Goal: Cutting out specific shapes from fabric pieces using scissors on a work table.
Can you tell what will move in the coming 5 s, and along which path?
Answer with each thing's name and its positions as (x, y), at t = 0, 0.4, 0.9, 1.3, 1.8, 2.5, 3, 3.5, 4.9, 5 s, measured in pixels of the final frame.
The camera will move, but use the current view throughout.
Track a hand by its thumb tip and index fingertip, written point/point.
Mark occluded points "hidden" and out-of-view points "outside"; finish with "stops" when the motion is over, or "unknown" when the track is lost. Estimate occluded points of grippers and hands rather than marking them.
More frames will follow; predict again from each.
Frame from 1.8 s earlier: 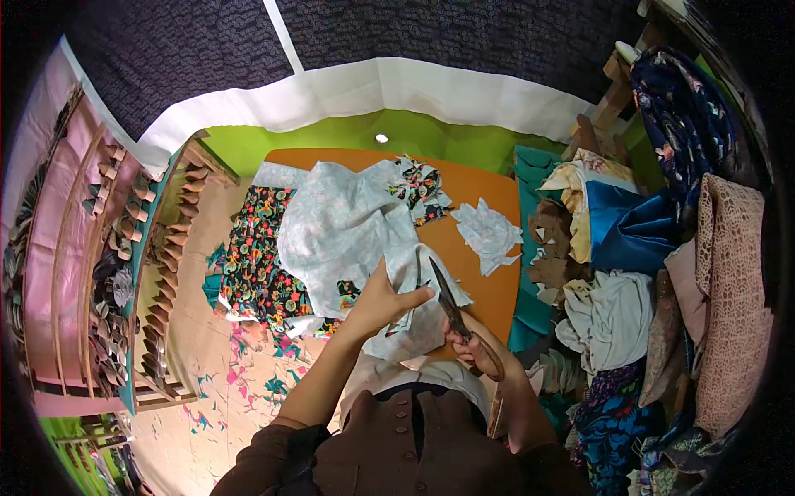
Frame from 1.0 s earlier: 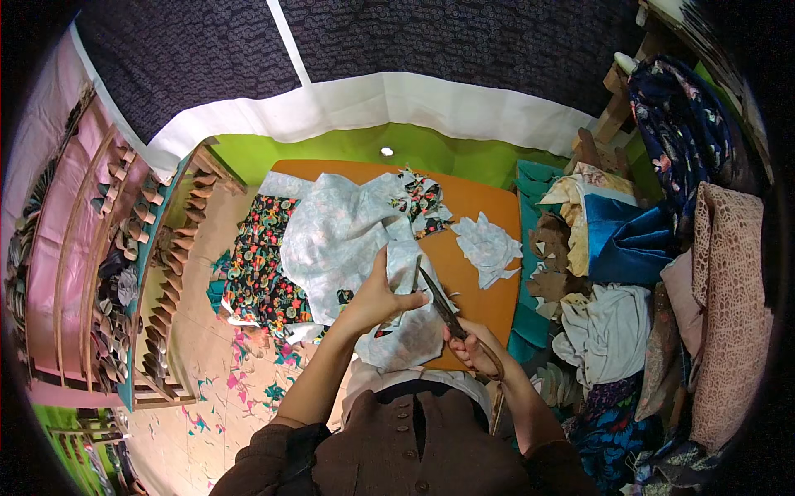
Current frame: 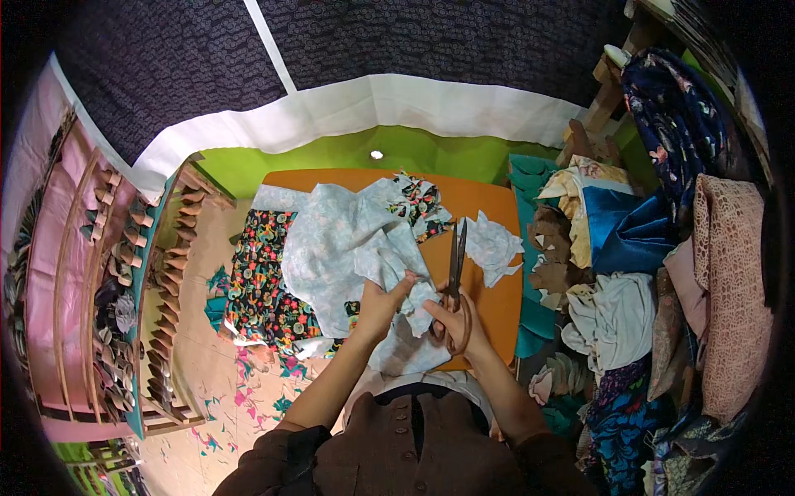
large metal tailor's scissors: (453, 291) (454, 273) (467, 261) (490, 268) (499, 284) (474, 325) (473, 318) (478, 320) (494, 313) (492, 312)
small pale fabric cutout: (421, 301) (426, 277) (443, 303) (446, 285) (443, 284) (446, 275) (440, 270) (441, 265) (466, 262) (462, 260)
left hand: (413, 278)/(405, 267) (380, 278)/(357, 264) (433, 323)/(428, 323) (443, 290)/(436, 302) (448, 291)/(438, 297) (462, 289)/(440, 297) (460, 290)/(438, 297) (463, 292)/(437, 291) (483, 304)/(460, 290) (479, 304)/(457, 290)
right hand: (431, 304)/(440, 295) (428, 287)/(438, 269) (444, 288)/(449, 261) (474, 269)/(475, 261) (475, 300)/(481, 282) (482, 340)/(459, 318) (472, 343)/(463, 328) (488, 343)/(467, 330) (509, 329)/(480, 327) (508, 328)/(479, 326)

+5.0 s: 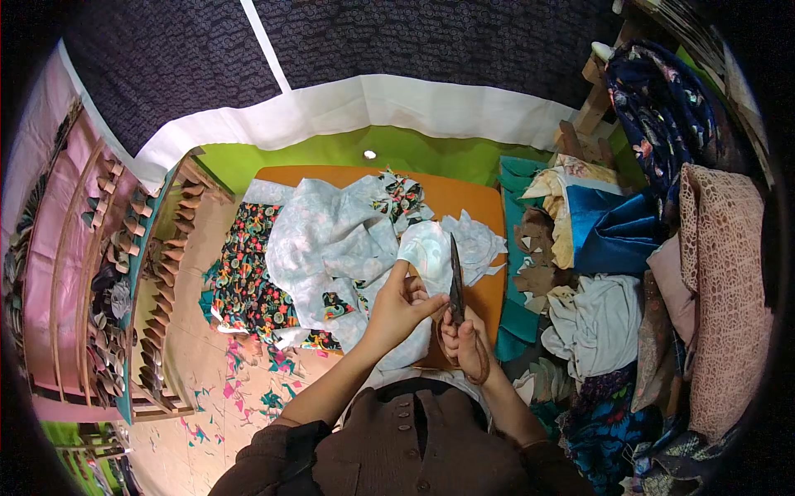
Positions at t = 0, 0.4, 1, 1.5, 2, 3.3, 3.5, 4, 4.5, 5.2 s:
large metal tailor's scissors: (457, 306) (452, 310) (461, 309) (465, 305) (467, 300) (474, 306) (472, 301) (462, 305) (434, 311) (401, 310)
small pale fabric cutout: (427, 253) (421, 247) (432, 251) (435, 250) (436, 251) (434, 254) (435, 256) (426, 254) (408, 256) (384, 258)
left hand: (444, 297)/(422, 283) (437, 263)/(412, 268) (449, 269)/(422, 274) (455, 268)/(425, 270) (455, 271)/(423, 270) (450, 285)/(425, 271) (453, 289)/(430, 265) (437, 267)/(425, 245) (423, 271)/(414, 255) (396, 278)/(387, 262)
right hand: (471, 322)/(446, 320) (456, 329)/(441, 321) (466, 325)/(445, 314) (466, 316)/(450, 315) (475, 315)/(452, 315) (492, 314)/(464, 320) (493, 311)/(463, 318) (472, 320)/(455, 318) (435, 327)/(422, 313) (405, 327)/(394, 316)

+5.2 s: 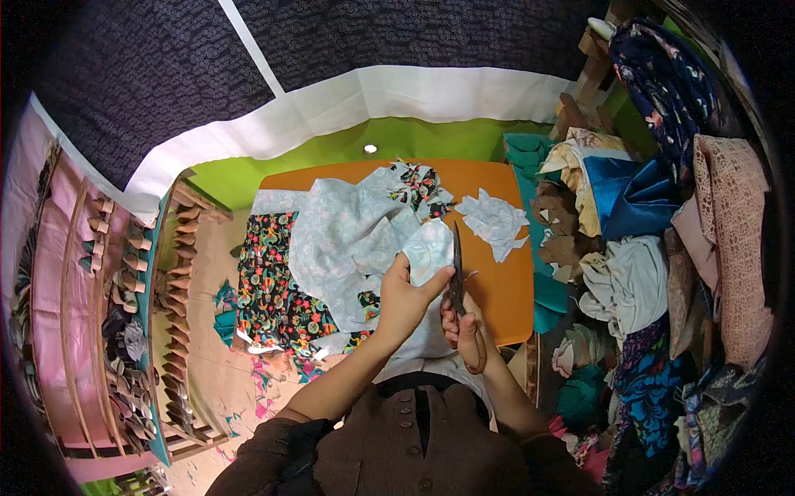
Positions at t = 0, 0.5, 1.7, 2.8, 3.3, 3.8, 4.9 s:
large metal tailor's scissors: (458, 300) (445, 303) (418, 303) (418, 311) stops
small pale fabric cutout: (430, 250) (416, 258) (388, 255) (385, 258) (384, 260) (380, 262) (389, 271)
left hand: (448, 269)/(432, 254) (433, 280)/(423, 259) (405, 271)/(394, 288) (399, 268)/(396, 272) (398, 272)/(394, 275) (397, 274)/(396, 272) (402, 288)/(393, 288)
right hand: (471, 317)/(448, 308) (458, 317)/(435, 315) (429, 318)/(413, 318) (422, 324)/(416, 319) (421, 323)/(415, 319) (419, 329)/(417, 322) (424, 325)/(412, 317)

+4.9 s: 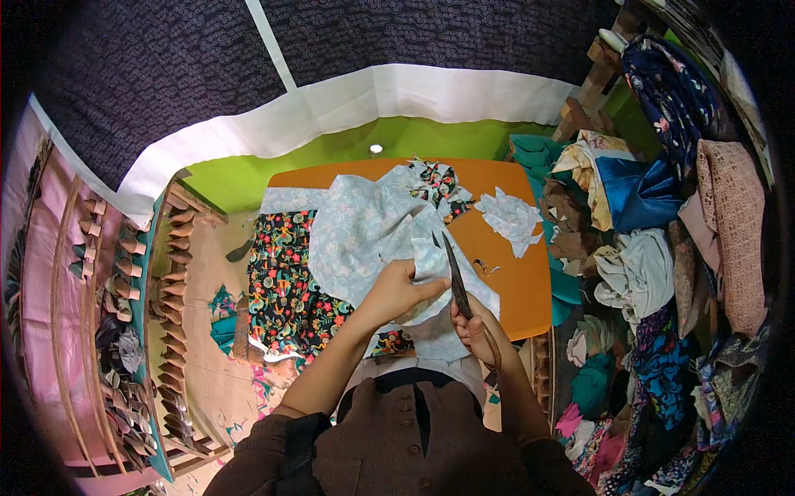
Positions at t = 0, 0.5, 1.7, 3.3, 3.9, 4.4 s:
large metal tailor's scissors: (463, 305) (464, 300) (459, 301) (457, 312) (460, 316) (482, 310)
small pale fabric cutout: (430, 267) (430, 272) (432, 290) (429, 303) (433, 309) (452, 307)
left hand: (445, 283)/(432, 284) (444, 271)/(438, 271) (432, 275)/(430, 280) (435, 272)/(421, 294) (440, 279)/(424, 301) (463, 278)/(444, 301)
right hand: (478, 317)/(453, 312) (473, 313)/(456, 310) (464, 318)/(455, 315) (471, 327)/(449, 322) (472, 331)/(453, 327) (494, 321)/(472, 323)

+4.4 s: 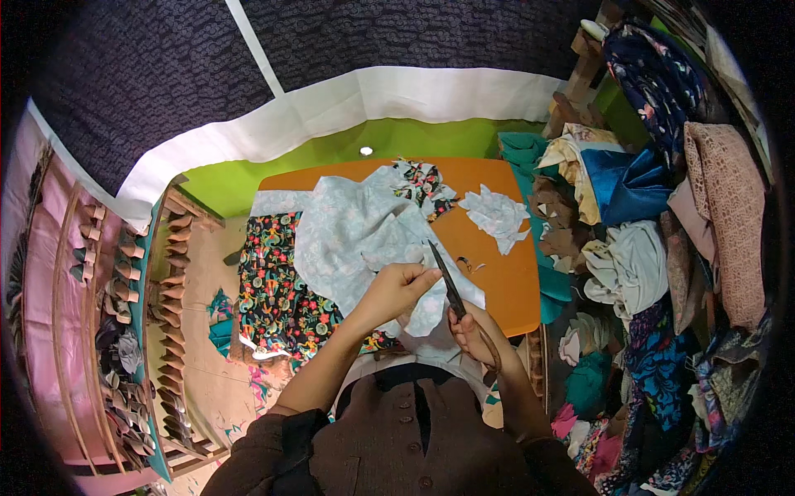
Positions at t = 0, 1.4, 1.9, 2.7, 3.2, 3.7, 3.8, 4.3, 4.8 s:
large metal tailor's scissors: (457, 306) (451, 307) (442, 308) (438, 305) (450, 301) (474, 293) (478, 290) (503, 283) (520, 266)
small pale fabric cutout: (427, 304) (427, 297) (420, 297) (411, 294) (421, 292) (443, 284) (446, 284) (468, 286) (480, 265)
left hand: (437, 274)/(419, 298) (434, 282)/(428, 286) (425, 285)/(417, 290) (416, 283)/(411, 290) (425, 280)/(417, 289) (447, 276)/(438, 284) (451, 277)/(441, 286) (473, 273)/(464, 289) (471, 247)/(474, 260)
right hand: (467, 317)/(450, 320) (463, 317)/(445, 320) (451, 318)/(434, 320) (445, 313)/(433, 319) (458, 308)/(443, 316) (485, 300)/(467, 312) (495, 300)/(470, 308) (517, 287)/(496, 299) (515, 269)/(508, 276)

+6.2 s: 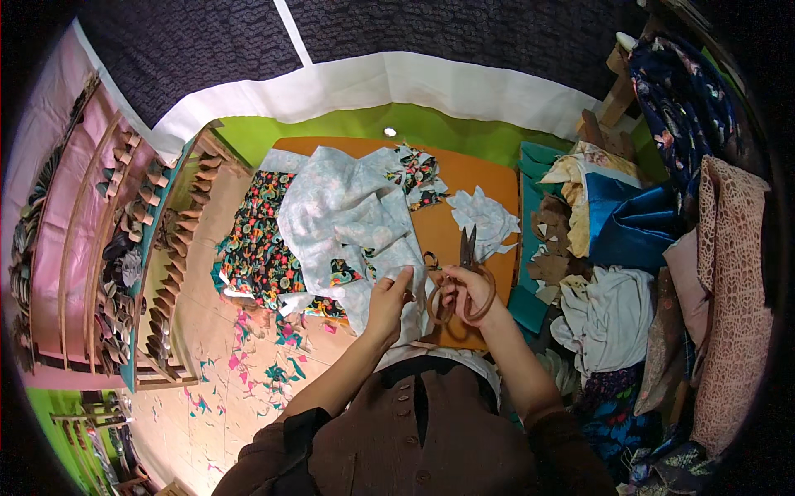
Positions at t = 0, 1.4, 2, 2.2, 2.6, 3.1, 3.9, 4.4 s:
large metal tailor's scissors: (465, 275) (464, 307) (454, 297) (454, 296) (455, 301) (452, 300) (453, 308) (454, 310)
small pale fabric cutout: (417, 288) (410, 257) (415, 256) (416, 255) (416, 256) (419, 265) (417, 260) (424, 260)
left hand: (408, 270)/(412, 278) (414, 265)/(411, 268) (430, 265)/(425, 266) (429, 263)/(418, 270) (435, 263)/(424, 267) (436, 276)/(432, 271) (431, 285)/(409, 248) (440, 293)/(427, 252)
right hand: (449, 267)/(448, 270) (471, 305)/(449, 310) (465, 310)/(448, 308) (467, 310)/(452, 313) (460, 311)/(448, 308) (470, 313)/(444, 312) (471, 312)/(445, 322) (474, 317)/(449, 324)

